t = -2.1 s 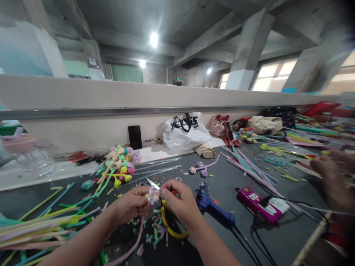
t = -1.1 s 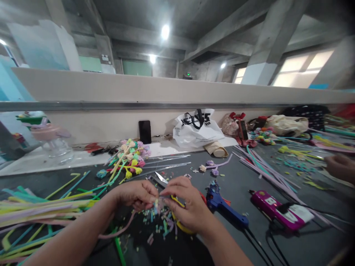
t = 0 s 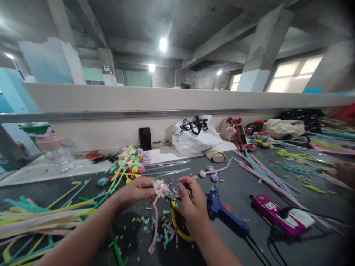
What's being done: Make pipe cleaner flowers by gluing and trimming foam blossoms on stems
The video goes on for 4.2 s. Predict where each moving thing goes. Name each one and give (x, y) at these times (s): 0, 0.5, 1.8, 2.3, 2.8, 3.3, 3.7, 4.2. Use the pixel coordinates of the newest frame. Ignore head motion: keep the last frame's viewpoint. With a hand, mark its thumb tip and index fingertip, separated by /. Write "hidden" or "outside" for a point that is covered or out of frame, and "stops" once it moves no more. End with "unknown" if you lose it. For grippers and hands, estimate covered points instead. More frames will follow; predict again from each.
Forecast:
pastel flower on pink pipe cleaner stem: (160, 189) (166, 187) (160, 200) (160, 201) (164, 185) (169, 183) (170, 187) (168, 180)
left hand: (159, 192)/(156, 200) (162, 185)/(158, 199) (162, 196)/(157, 203) (160, 198)/(157, 205) (163, 185)/(159, 194) (167, 186)/(167, 192) (165, 192)/(167, 198) (167, 185)/(169, 192)
right hand: (182, 186)/(179, 184) (179, 187)/(175, 186) (169, 202)/(168, 203) (170, 197)/(167, 200) (176, 190)/(174, 192) (173, 189)/(173, 194) (174, 190)/(173, 194) (175, 189)/(175, 180)

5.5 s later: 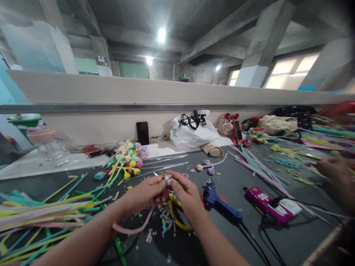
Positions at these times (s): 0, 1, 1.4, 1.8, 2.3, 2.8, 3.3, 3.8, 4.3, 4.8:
pastel flower on pink pipe cleaner stem: (168, 182) (135, 154) (124, 168) (118, 164) (134, 176) (132, 178) (133, 178) (136, 181) stops
scissors with red and yellow handles: (172, 198) (173, 197) (171, 195) (172, 176) (169, 180) (160, 194) (159, 191) (155, 192) (156, 194) (161, 189)
left hand: (168, 179)/(167, 191) (139, 155)/(138, 164) (126, 167)/(125, 176) (124, 167)/(123, 175) (134, 181)/(131, 195) (134, 188)/(132, 193) (135, 182)/(133, 193) (140, 185)/(137, 199) (142, 187)/(141, 199) (132, 186)/(122, 199)
right hand: (171, 181)/(167, 174) (186, 204)/(178, 182) (181, 211)/(174, 184) (176, 186)/(169, 181) (164, 191)/(163, 178) (165, 207)/(157, 188) (164, 207)/(157, 186) (163, 209)/(154, 187) (164, 213)/(154, 190) (163, 200)/(158, 184)

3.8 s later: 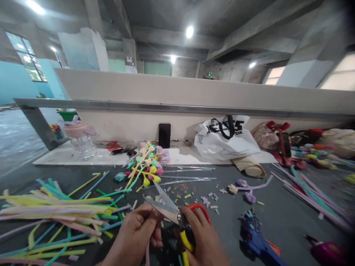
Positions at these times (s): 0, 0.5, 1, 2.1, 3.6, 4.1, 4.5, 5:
pastel flower on pink pipe cleaner stem: (159, 202) (159, 204) (160, 206) (162, 212) (162, 215) (164, 211) (175, 238) (174, 235)
scissors with red and yellow handles: (180, 219) (179, 220) (189, 218) (185, 226) (187, 217) (191, 207) (189, 221) (189, 221)
left hand: (164, 211)/(159, 227) (167, 213)/(163, 227) (155, 210)/(143, 225) (162, 222)/(167, 234) (164, 221)/(165, 234) (165, 217)/(161, 230) (171, 246)/(162, 261) (170, 238)/(165, 256)
right hand: (188, 244)/(177, 210) (189, 250)/(176, 212) (190, 233)/(183, 208) (189, 246)/(178, 216) (197, 242)/(183, 208) (200, 231)/(193, 201) (182, 248)/(175, 217) (173, 244)/(169, 226)

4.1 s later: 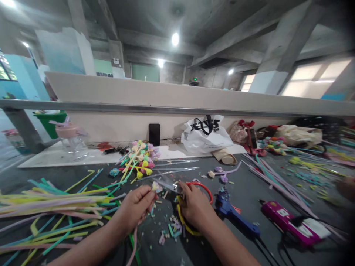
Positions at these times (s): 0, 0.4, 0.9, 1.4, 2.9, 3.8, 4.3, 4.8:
pastel flower on pink pipe cleaner stem: (156, 188) (165, 204) (164, 206) (169, 206) (177, 173) (180, 160) (181, 155) (199, 185)
scissors with red and yellow handles: (179, 189) (177, 198) stops
left hand: (157, 192)/(154, 203) (162, 210)/(156, 221) (162, 208)/(158, 221) (164, 216)/(165, 224) (164, 178)/(162, 184) unknown
right hand: (186, 205)/(180, 184) (170, 208)/(165, 192) (164, 210)/(160, 201) (167, 206)/(165, 206) (189, 196)/(191, 185) (168, 239)/(165, 239) (177, 204)/(170, 202) (190, 191)/(182, 198)

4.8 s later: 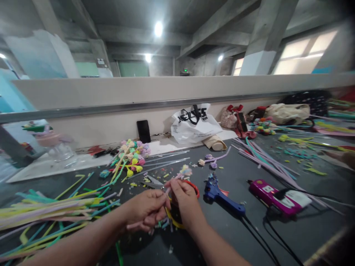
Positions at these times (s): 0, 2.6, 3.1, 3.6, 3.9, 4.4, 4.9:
pastel flower on pink pipe cleaner stem: (183, 173) (131, 175) stops
left hand: (169, 195)/(169, 207) (51, 197)/(54, 190) (53, 202)/(59, 199) (69, 204)/(75, 203) (69, 205)/(76, 199) (54, 199)/(58, 198) (74, 201)/(81, 202)

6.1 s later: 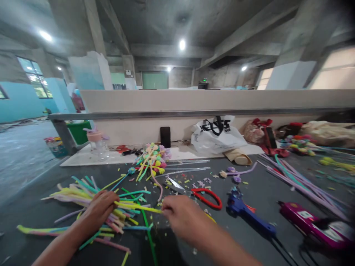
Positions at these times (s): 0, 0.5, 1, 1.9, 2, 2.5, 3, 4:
yellow pipe cleaner: (139, 207) (186, 176) (193, 169) (180, 170) (177, 167) (179, 166) (176, 164) (181, 161)
left hand: (116, 204)/(119, 205) (146, 186)/(149, 179) outside/(213, 261) (186, 177)/(186, 181) (186, 176)/(185, 179) (186, 176)/(186, 178) (185, 179)/(185, 180) (180, 184)/(194, 179)
right hand: (167, 211)/(164, 217) (196, 194)/(199, 198) (197, 178)/(197, 182) (192, 186)/(188, 194) (189, 188)/(186, 195) (187, 188)/(185, 193) (188, 190)/(186, 196) (192, 188)/(192, 196)

